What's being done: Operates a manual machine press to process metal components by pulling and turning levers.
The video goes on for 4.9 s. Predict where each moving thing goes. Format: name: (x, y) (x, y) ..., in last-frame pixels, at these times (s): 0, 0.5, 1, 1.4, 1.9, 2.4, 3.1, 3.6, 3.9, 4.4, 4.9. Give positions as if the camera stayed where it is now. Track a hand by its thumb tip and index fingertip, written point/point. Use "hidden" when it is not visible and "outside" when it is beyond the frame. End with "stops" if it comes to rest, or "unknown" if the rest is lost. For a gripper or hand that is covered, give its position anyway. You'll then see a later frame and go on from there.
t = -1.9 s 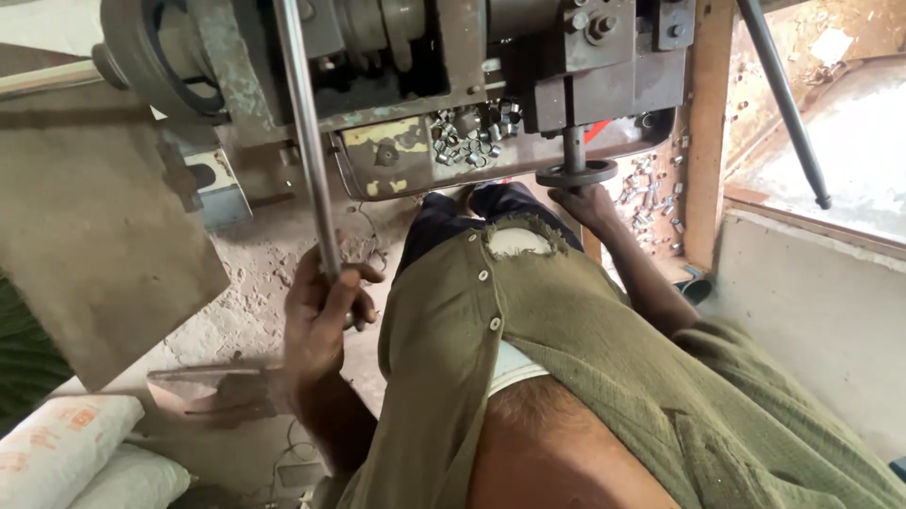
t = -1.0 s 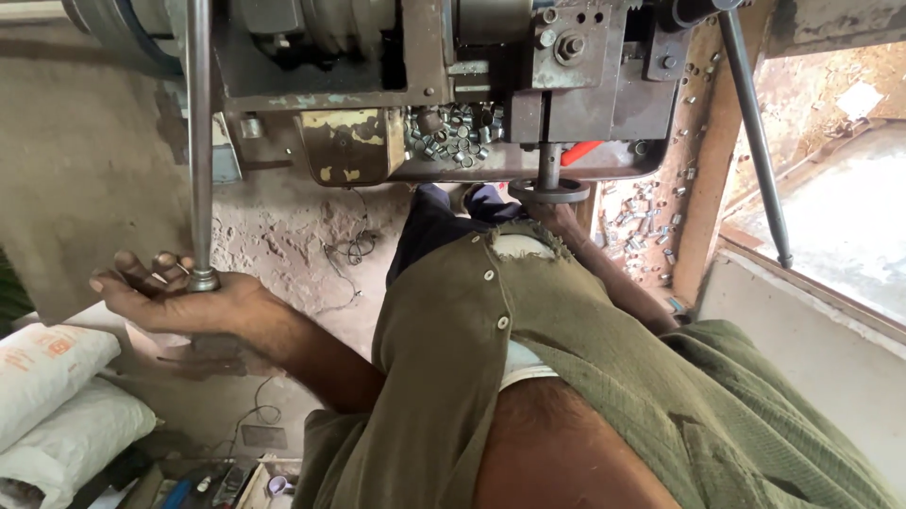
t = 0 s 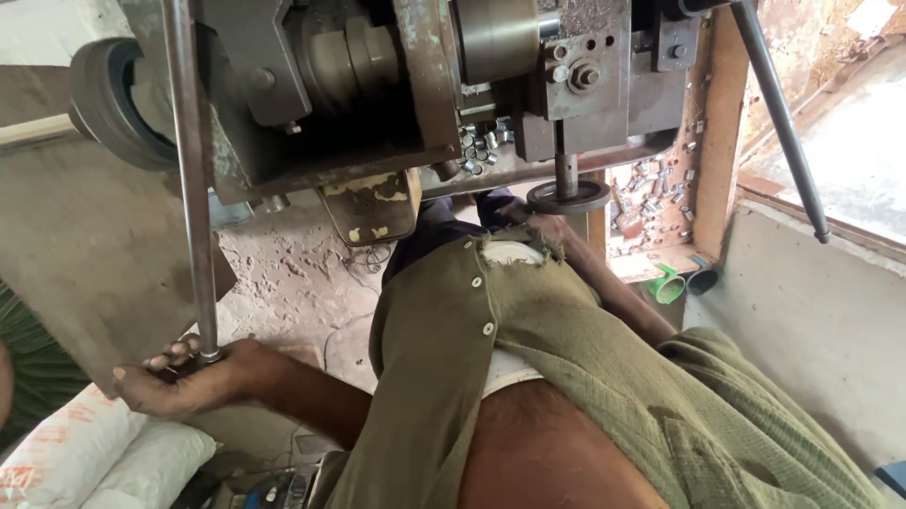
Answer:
long steel lever: (193, 167) (195, 168) (193, 171) (193, 174) (202, 176) (205, 177) (210, 178) (198, 184) (226, 182) (205, 183) (203, 185)
left hand: (127, 391)/(124, 363) (146, 370)/(124, 357) (169, 338)/(123, 362) (158, 360)/(125, 357) (133, 379)/(135, 356) (137, 376)/(128, 352) (150, 363)/(134, 348) (157, 362)/(133, 351) (218, 344)/(190, 346) (152, 369)/(130, 354) (135, 375)/(132, 356)
right hand: (513, 224)/(506, 214) (556, 203)/(550, 199) (601, 195)/(565, 212) (636, 190)/(594, 199) (648, 190)/(603, 191) (653, 186)/(618, 188) (567, 200)/(559, 204) (552, 218)/(545, 210) (567, 206)/(555, 195) (588, 210)/(580, 207) (613, 202)/(583, 220)

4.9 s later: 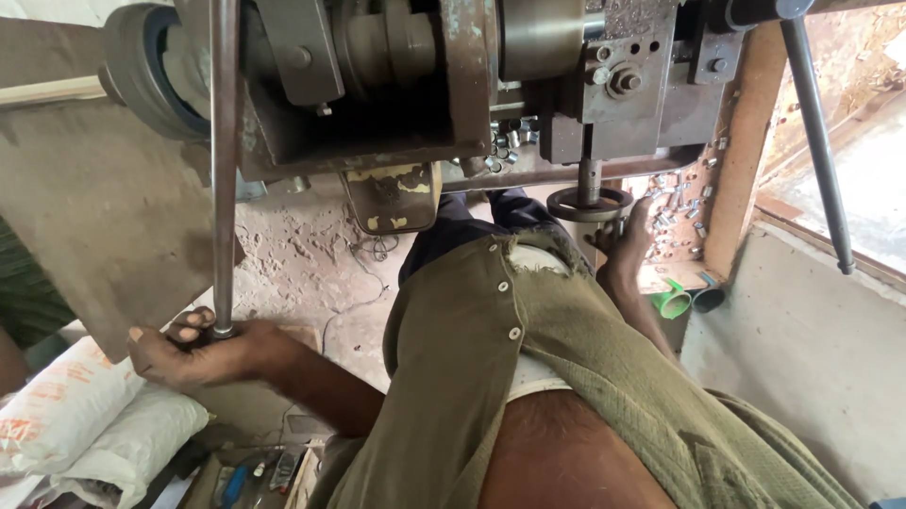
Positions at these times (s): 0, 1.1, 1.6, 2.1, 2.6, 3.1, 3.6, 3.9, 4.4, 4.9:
long steel lever: (224, 156) (216, 151) (219, 148) (245, 156) (225, 156) stops
left hand: (144, 345)/(141, 325) (149, 343)/(143, 319) (190, 308)/(155, 325) (229, 308)/(191, 338) (193, 324)/(147, 338) (175, 332)/(146, 329) (160, 342)/(149, 323) (174, 339)/(148, 334) (186, 323)/(148, 339) (176, 320)/(137, 331)
right hand: (638, 204)/(603, 221) (668, 187)/(626, 219) (550, 200)/(552, 201) (569, 210)/(557, 204) (598, 213)/(593, 201) (651, 197)/(613, 207) (661, 193)/(619, 221) (638, 195)/(603, 215) (602, 222)/(591, 225) (551, 213)/(549, 211)

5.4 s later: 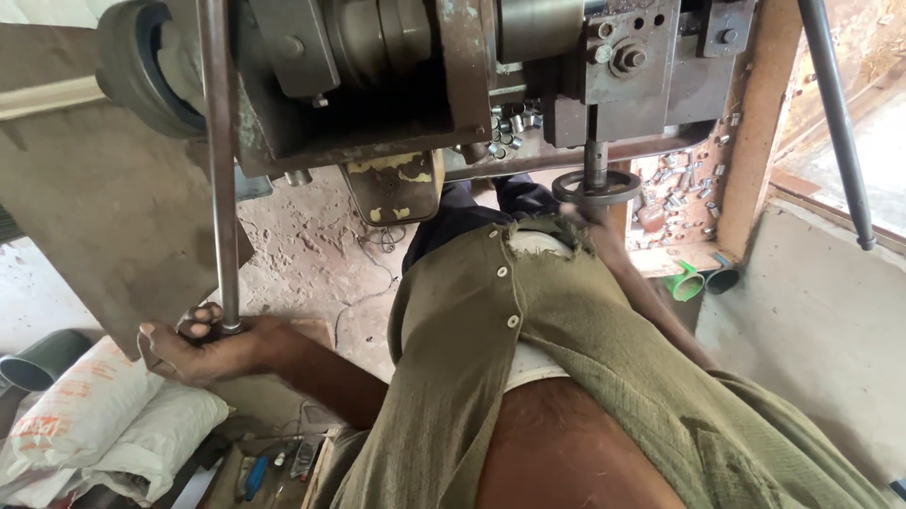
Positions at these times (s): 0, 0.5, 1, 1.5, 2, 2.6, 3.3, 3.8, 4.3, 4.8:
left hand: (157, 334)/(160, 317) (189, 324)/(152, 326) (181, 325)/(164, 317) (179, 337)/(166, 320) (207, 301)/(156, 335) (166, 338)/(154, 313) (161, 343)/(168, 315) (170, 336)/(166, 322) (186, 328)/(168, 336) (181, 329)/(145, 327)
right hand: (577, 212)/(574, 202) (672, 177)/(620, 187) (652, 183)/(616, 208) (614, 207)/(600, 212) (556, 203)/(540, 194) (629, 188)/(599, 195) (672, 175)/(630, 206) (602, 196)/(594, 195) (576, 195)/(556, 192) (573, 202)/(572, 194)

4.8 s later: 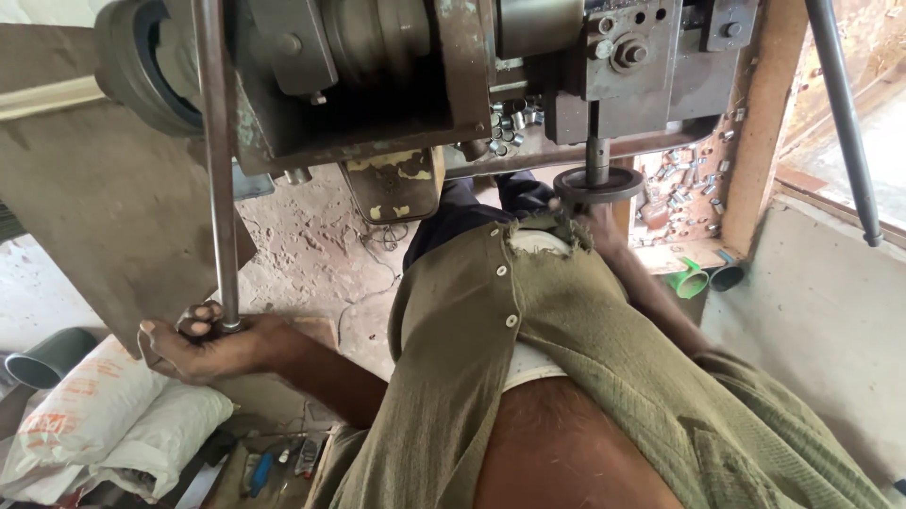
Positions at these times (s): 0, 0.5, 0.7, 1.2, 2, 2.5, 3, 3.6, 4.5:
left hand: (183, 322)/(148, 320) (159, 336)/(162, 305) (178, 329)/(154, 315) (213, 299)/(162, 326) (191, 311)/(153, 318) (202, 300)/(152, 320) (168, 330)/(163, 311) (208, 299)/(161, 324) (160, 334)/(157, 318)
right hand: (579, 194)/(577, 187) (679, 169)/(627, 189) (679, 167)/(632, 194) (560, 189)/(561, 186) (581, 202)/(572, 190) (609, 187)/(595, 182) (679, 165)/(623, 179) (595, 182)/(592, 182) (611, 188)/(601, 181)

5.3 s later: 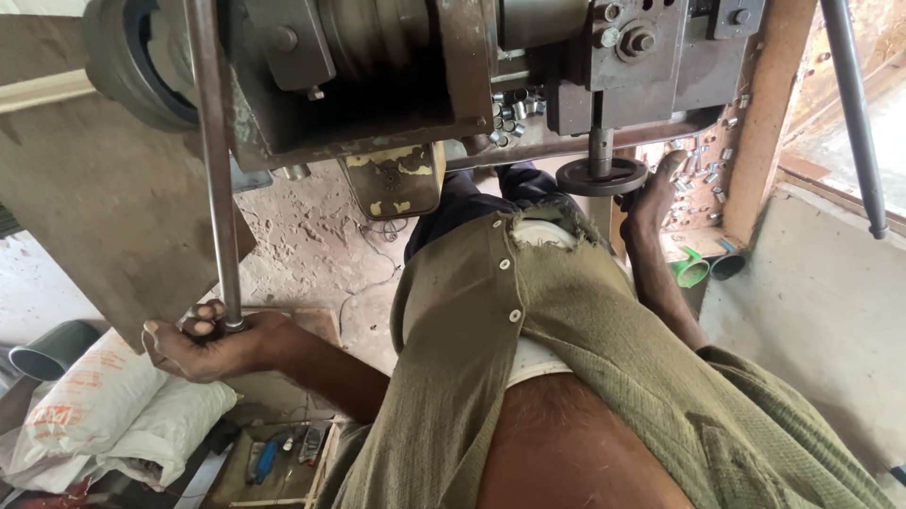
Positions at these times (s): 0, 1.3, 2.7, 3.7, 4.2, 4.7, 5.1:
long steel lever: (215, 150) (217, 149) (227, 117) (224, 88) (230, 98) stops
dark metal handwheel: (600, 175) (600, 178) (607, 165) (609, 157) (605, 165) (608, 162) (612, 156)
left hand: (160, 337)/(159, 310) (146, 329)/(156, 309) (157, 312)/(163, 299) (148, 299)/(151, 296) (146, 305)/(155, 300) (151, 307)/(157, 301) (153, 301)/(159, 295)
right hand: (685, 159)/(627, 177) (577, 212)/(575, 194) (582, 168)/(578, 177) (606, 179)/(602, 170) (658, 150)/(614, 160) (685, 139)/(633, 155) (584, 178)/(585, 167)

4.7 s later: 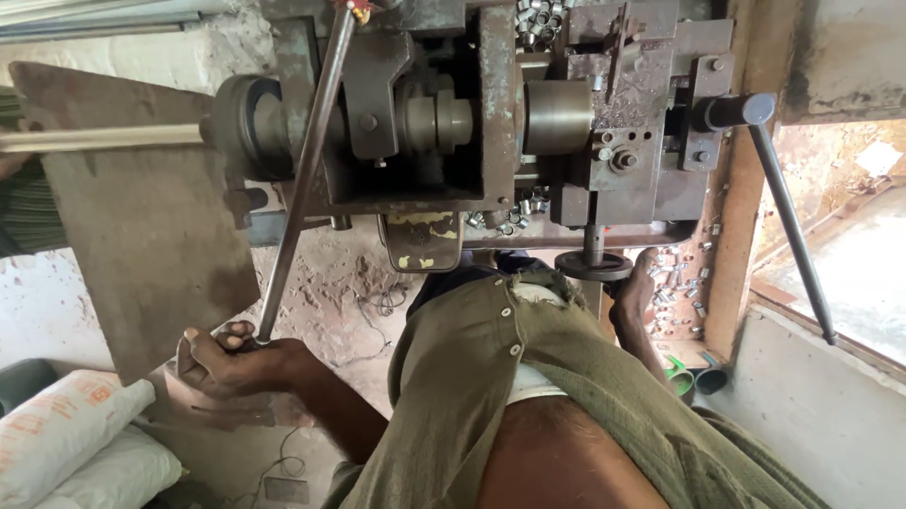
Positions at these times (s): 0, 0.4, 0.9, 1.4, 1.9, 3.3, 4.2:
long steel lever: (306, 173) (311, 171) (316, 168) (304, 173) (295, 173) (302, 188) (286, 185)
left hand: (189, 335)/(194, 331) (194, 329)/(198, 325) (219, 326)/(219, 323) (187, 331)/(191, 326) (181, 336)/(191, 326) (219, 335)/(216, 324) (180, 335)/(185, 331)
right hand: (656, 254)/(613, 263) (571, 280)/(571, 271) (571, 279)/(564, 263) (598, 279)/(589, 270) (640, 260)/(603, 266) (574, 276)/(557, 268) (646, 264)/(605, 270)

